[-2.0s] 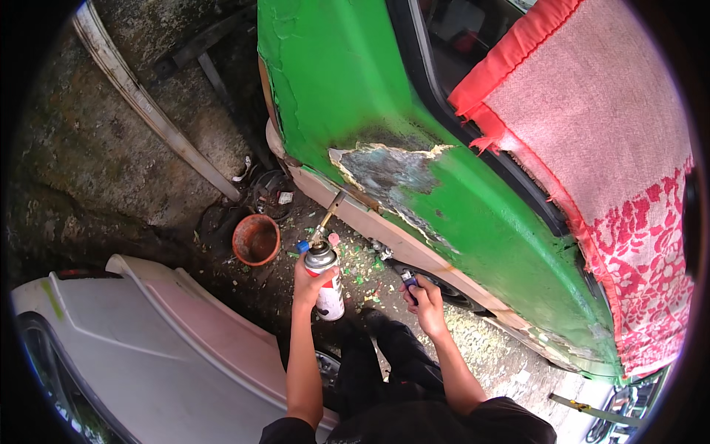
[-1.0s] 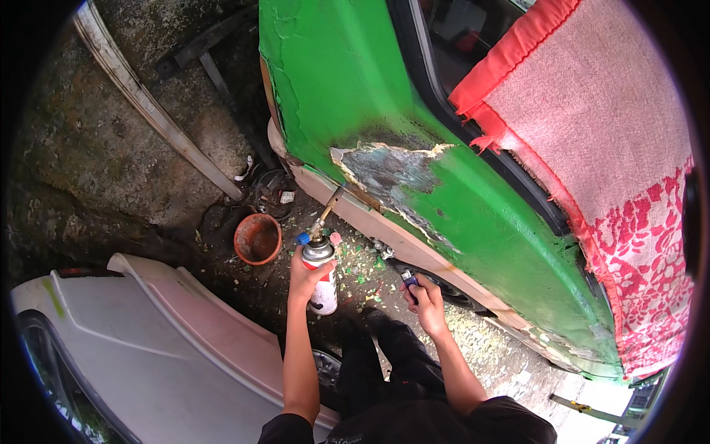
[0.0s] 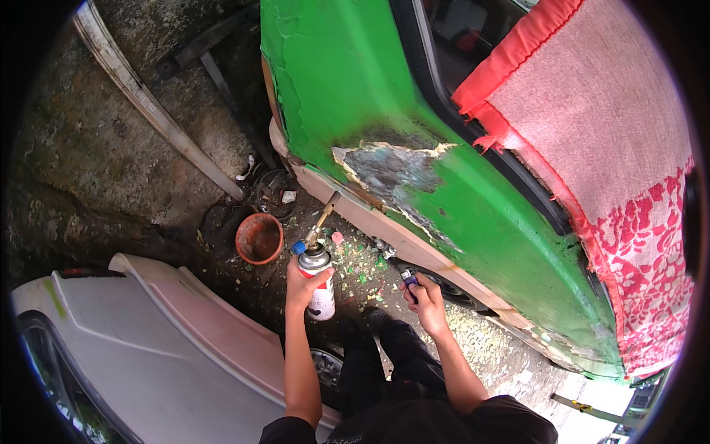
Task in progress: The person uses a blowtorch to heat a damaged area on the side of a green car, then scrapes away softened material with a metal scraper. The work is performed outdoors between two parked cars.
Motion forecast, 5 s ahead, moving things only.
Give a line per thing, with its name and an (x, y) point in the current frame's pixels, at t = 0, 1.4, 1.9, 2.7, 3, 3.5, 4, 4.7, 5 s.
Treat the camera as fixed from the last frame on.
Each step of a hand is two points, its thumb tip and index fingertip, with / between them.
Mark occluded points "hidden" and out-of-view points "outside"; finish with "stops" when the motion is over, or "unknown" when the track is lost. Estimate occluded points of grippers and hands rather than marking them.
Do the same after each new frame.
gas canister blowtorch: (316, 265) (320, 259) (319, 261) (315, 260) (315, 256) (324, 267) (323, 275) (308, 254) (302, 245)
small blue lighter: (409, 282) (414, 275) (420, 272) (414, 276) stops
left hand: (331, 271)/(319, 254) (338, 265)/(321, 244) (336, 267)/(321, 247) (332, 268)/(317, 248) (332, 265)/(317, 244) (342, 276)/(326, 254) (339, 281)/(325, 263) (325, 261)/(308, 240) (321, 250)/(306, 234)
right hand: (412, 285)/(404, 291) (415, 277)/(406, 282) (421, 274)/(412, 278) (416, 278)/(407, 283) stops

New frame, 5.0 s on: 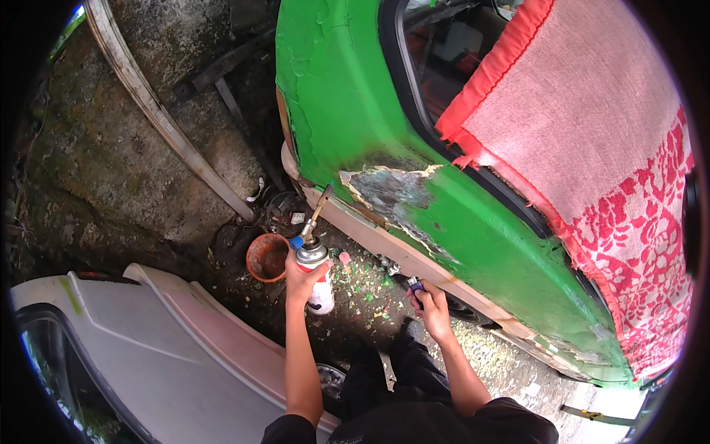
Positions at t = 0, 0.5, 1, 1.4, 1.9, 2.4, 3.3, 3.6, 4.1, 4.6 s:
gas canister blowtorch: (313, 259) (310, 257) (315, 258) (317, 261) (315, 261) (320, 268) (311, 308) (305, 323) (325, 327) (347, 348)
small blue lighter: (416, 287) (412, 287) (411, 287) (410, 288) (409, 287) (408, 288) (407, 290) (408, 286) (385, 300) (374, 321)
left hand: (329, 263)/(316, 249) (326, 260)/(312, 248) (330, 261)/(316, 248) (332, 264)/(318, 251) (330, 265)/(316, 251) (335, 273)/(321, 256) (324, 311)/(313, 300) (319, 324)/(306, 314) (347, 331)/(312, 331) (359, 355)/(326, 347)

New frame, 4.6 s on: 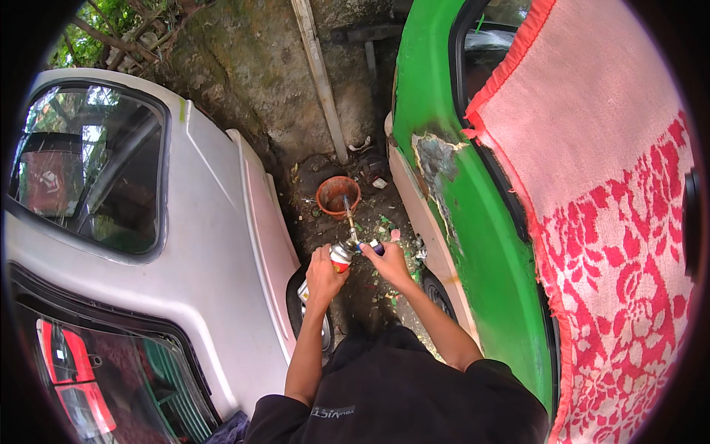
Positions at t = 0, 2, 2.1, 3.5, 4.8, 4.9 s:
gas canister blowtorch: (342, 255) (314, 292) (314, 295) outside outside outside
small blue lighter: (374, 249) (380, 296) (382, 300) outside outside outside
left hand: (346, 271)/(329, 246) (324, 304)/(309, 284) (324, 307)/(308, 287) outside outside outside
right hand: (363, 246)/(374, 259) (392, 274)/(380, 290) (394, 276)/(382, 291) outside/(427, 443) outside outside

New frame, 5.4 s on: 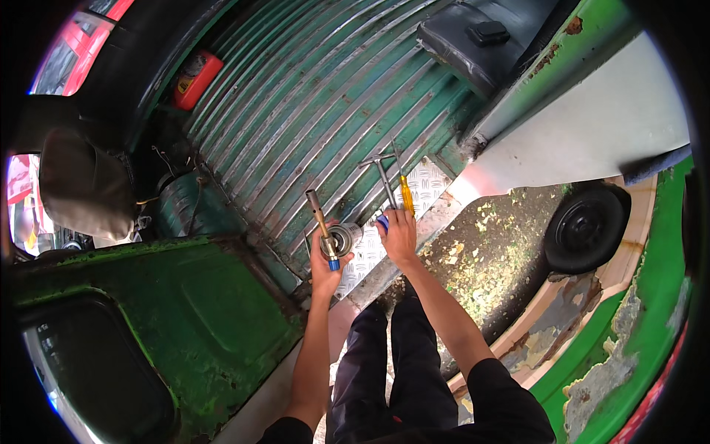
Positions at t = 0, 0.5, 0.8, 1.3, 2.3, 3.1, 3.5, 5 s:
yellow-handled screwdriver: (404, 182) (405, 182) (404, 179) (418, 192) (427, 184) (462, 193) (539, 279) (667, 186)
metal T-handle socket wrench: (387, 186) (387, 186) (387, 186) (387, 186) (388, 191) (395, 196) (474, 255) (643, 147)
left hand: (358, 254)/(332, 223) (366, 259)/(344, 230) (365, 259)/(339, 230) (366, 270)/(328, 243) (398, 203)/(386, 197) (399, 199)/(393, 196) (470, 266)/(470, 265) (645, 143)/(641, 152)
right hand: (382, 222)/(388, 214) (406, 208)/(416, 196) (404, 202)/(414, 194) (414, 216)/(424, 209) (423, 209)/(431, 200) (458, 220)/(464, 213) (526, 298)/(528, 293) (660, 193)/(659, 195)

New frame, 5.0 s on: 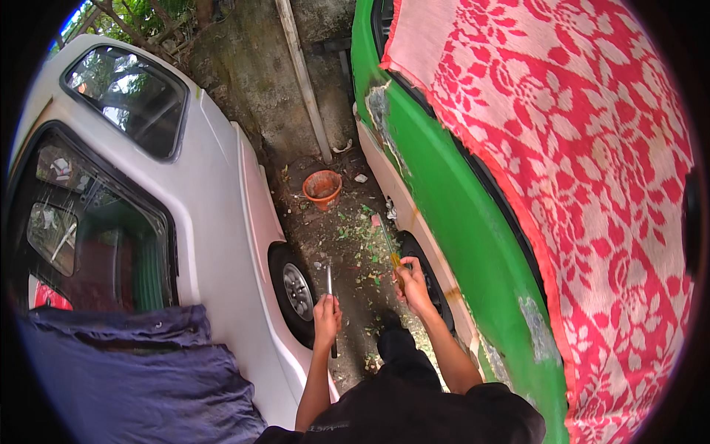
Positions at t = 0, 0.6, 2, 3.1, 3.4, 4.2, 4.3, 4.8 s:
yellow-handled screwdriver: (393, 253) (379, 157) (371, 132) stops
metal T-handle socket wrench: (331, 297) (326, 207) (325, 155) (327, 152) (328, 149) (329, 142) stops
left hand: (328, 292)/(336, 304) (327, 203)/(330, 210) (325, 150)/(324, 155) (327, 146)/(326, 151) (328, 143)/(327, 149) (328, 137)/(327, 142) stops
right hand: (398, 267)/(402, 263) (381, 166)/(386, 164) (370, 137)/(375, 137) (371, 138)/(377, 137) (372, 134)/(377, 133) (369, 134)/(372, 133) (369, 132)/(372, 132) (368, 139)/(373, 138)

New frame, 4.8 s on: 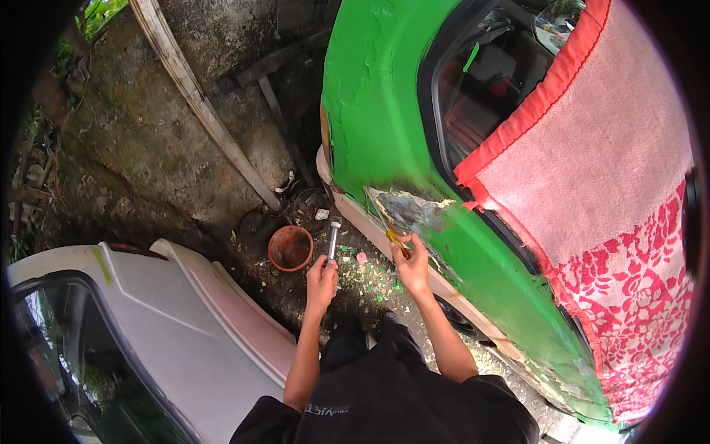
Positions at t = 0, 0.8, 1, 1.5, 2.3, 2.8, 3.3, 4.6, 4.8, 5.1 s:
yellow-handled screwdriver: (389, 231) (384, 222) (384, 226) (385, 227) (401, 240) (409, 245) (413, 241) (410, 245) (398, 230) (398, 239)
metal T-handle socket wrench: (331, 259) (334, 263) (329, 265) (323, 261) (333, 264) (336, 267) (346, 272) (346, 270) (344, 267) (336, 265)
left hand: (334, 261)/(335, 271) (336, 264)/(337, 274) (332, 266)/(334, 276) (327, 264)/(329, 273) (336, 267)/(337, 277) (340, 269)/(339, 279) (349, 275)/(349, 286) (350, 270)/(351, 281) (348, 268)/(348, 279) (340, 267)/(340, 278)
right hand: (393, 246)/(399, 243) (386, 232)/(392, 228) (389, 236)/(395, 233) (388, 237)/(393, 234) (412, 255)/(400, 251) (422, 260)/(411, 250) (426, 255)/(417, 245) (424, 259)/(416, 250) (412, 242)/(403, 234) (410, 254)/(399, 261)

